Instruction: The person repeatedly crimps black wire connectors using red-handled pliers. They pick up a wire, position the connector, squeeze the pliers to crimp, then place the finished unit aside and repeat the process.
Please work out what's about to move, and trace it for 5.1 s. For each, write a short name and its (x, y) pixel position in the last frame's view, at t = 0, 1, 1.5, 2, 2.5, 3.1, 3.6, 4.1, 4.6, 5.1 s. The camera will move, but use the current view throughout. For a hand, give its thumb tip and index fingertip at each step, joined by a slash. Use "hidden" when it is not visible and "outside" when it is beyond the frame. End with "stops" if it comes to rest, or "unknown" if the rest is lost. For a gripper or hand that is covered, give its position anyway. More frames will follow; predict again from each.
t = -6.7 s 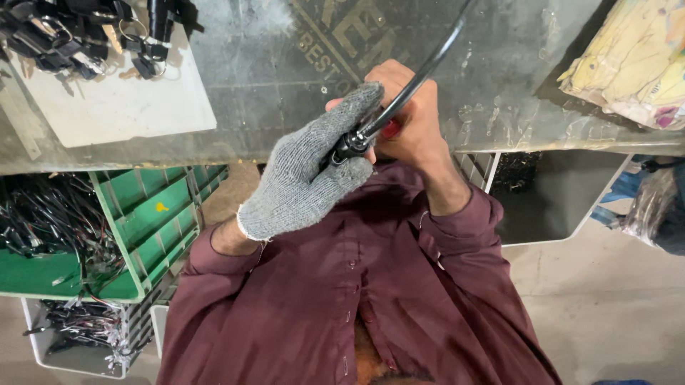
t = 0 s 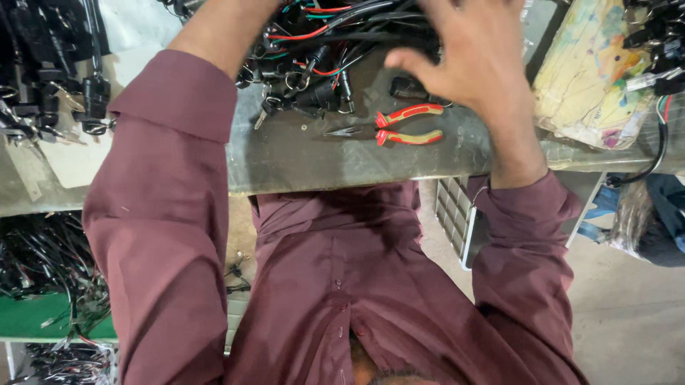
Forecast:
bundle of wired ignition switches: (342, 43) hidden hidden (290, 84) stops
black ignition switch with cable: hidden hidden hidden (335, 37) (394, 139) (306, 173) (380, 237) (343, 174) (335, 156) (337, 155)

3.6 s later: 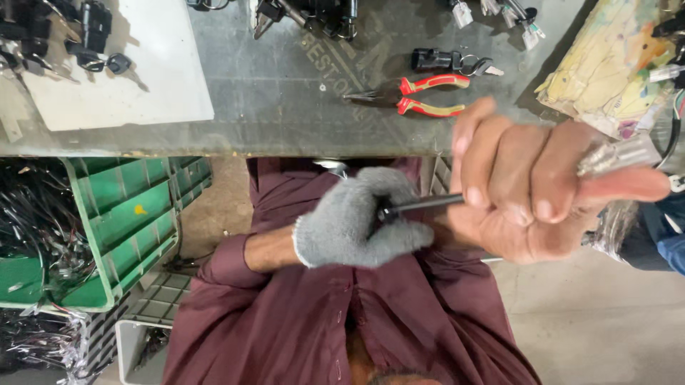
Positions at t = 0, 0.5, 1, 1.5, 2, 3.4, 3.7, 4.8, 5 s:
red-handled pliers: (409, 96) (409, 96) (409, 96) (409, 96) (409, 96) (409, 96) (409, 96) (374, 117) (367, 124)
black ignition switch with cable: (394, 209) (360, 141) (347, 127) (349, 126) (363, 127) (331, 113) (340, 109) (339, 138) (330, 132)
left hand: (417, 233)/(405, 187) (343, 161)/(360, 167) (335, 136)/(323, 114) (348, 136)/(336, 97) (356, 151)/(370, 117) (322, 128)/(334, 110) (328, 123)/(344, 103) (341, 165)/(334, 99) (348, 156)/(325, 91)
right hand: (683, 177)/(521, 207) (539, 64)/(485, 37) (361, 139)/(356, 107) (361, 139)/(358, 111) (359, 145)/(358, 140) unknown

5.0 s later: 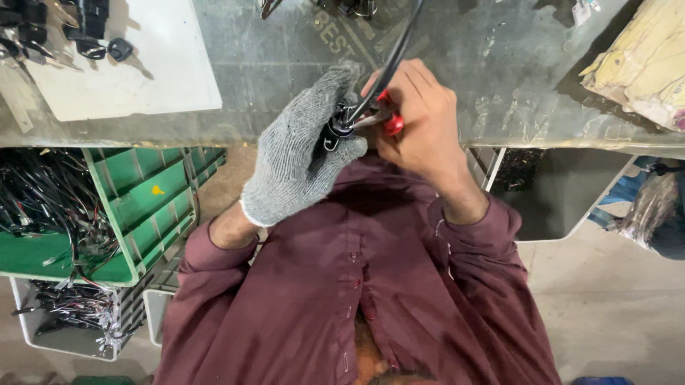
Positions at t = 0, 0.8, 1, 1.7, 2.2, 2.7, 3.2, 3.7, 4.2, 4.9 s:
red-handled pliers: (385, 114) (384, 116) (373, 97) (414, 45) stops
black ignition switch with cable: (345, 121) (350, 114) (362, 146) hidden hidden hidden hidden hidden hidden hidden
black ignition switch with cable: hidden hidden hidden hidden (381, 87) (285, 231) (314, 109) (421, 194) (345, 107) (360, 108)
left hand: (363, 146)/(340, 76) (358, 147)/(345, 86) (358, 173)/(363, 102) (164, 27)/outside (357, 122)/(367, 117) (360, 105)/(380, 88) (300, 117)/(296, 83) (409, 208)/(414, 192) (332, 111)/(334, 86) (362, 123)/(335, 85)

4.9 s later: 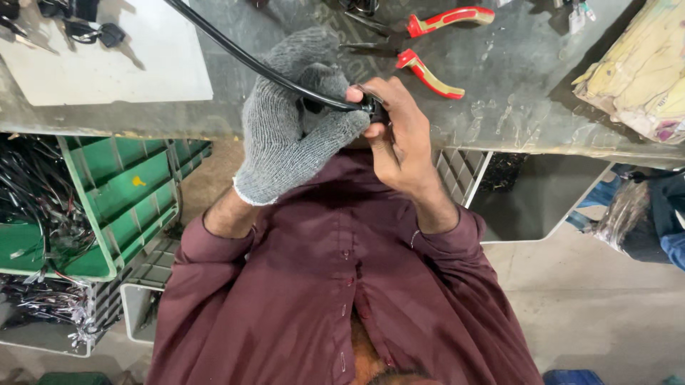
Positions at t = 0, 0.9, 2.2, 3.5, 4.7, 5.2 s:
red-handled pliers: (413, 44) (413, 44) (393, 107) (393, 123) (384, 81) (406, 57)
black ignition switch with cable: (355, 106) (351, 162) (364, 129) (369, 112) (278, 93) hidden
left hand: (357, 121)/(331, 81) (359, 181)/(372, 159) (337, 131)/(349, 79) (342, 129)/(353, 79) (285, 99)/(263, 68) outside
right hand: (365, 119)/(366, 90) (373, 180)/(351, 148) (371, 95)/(388, 85) (386, 124)/(402, 105) (363, 94)/(391, 56) unknown

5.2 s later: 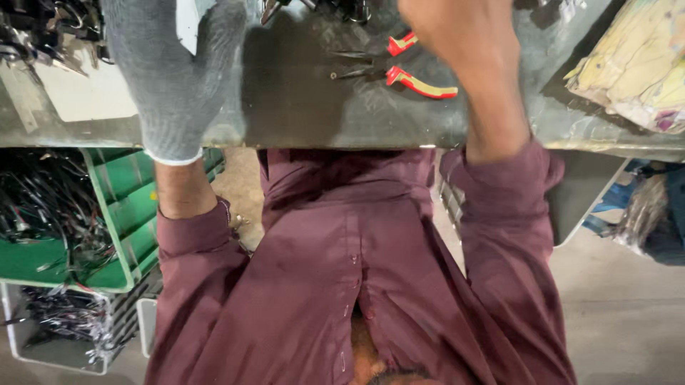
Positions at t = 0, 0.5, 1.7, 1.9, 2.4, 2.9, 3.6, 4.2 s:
black ignition switch with cable: hidden (402, 131) (423, 202) (399, 174) (356, 105) (359, 121) (350, 112) (361, 104)
left hand: (228, 18)/outside (367, 144)/(379, 124) (423, 211)/(426, 197) (392, 185)/(389, 166) (346, 99)/(342, 76) (361, 130)/(349, 101) (359, 116)/(336, 93) (352, 126)/(339, 95)

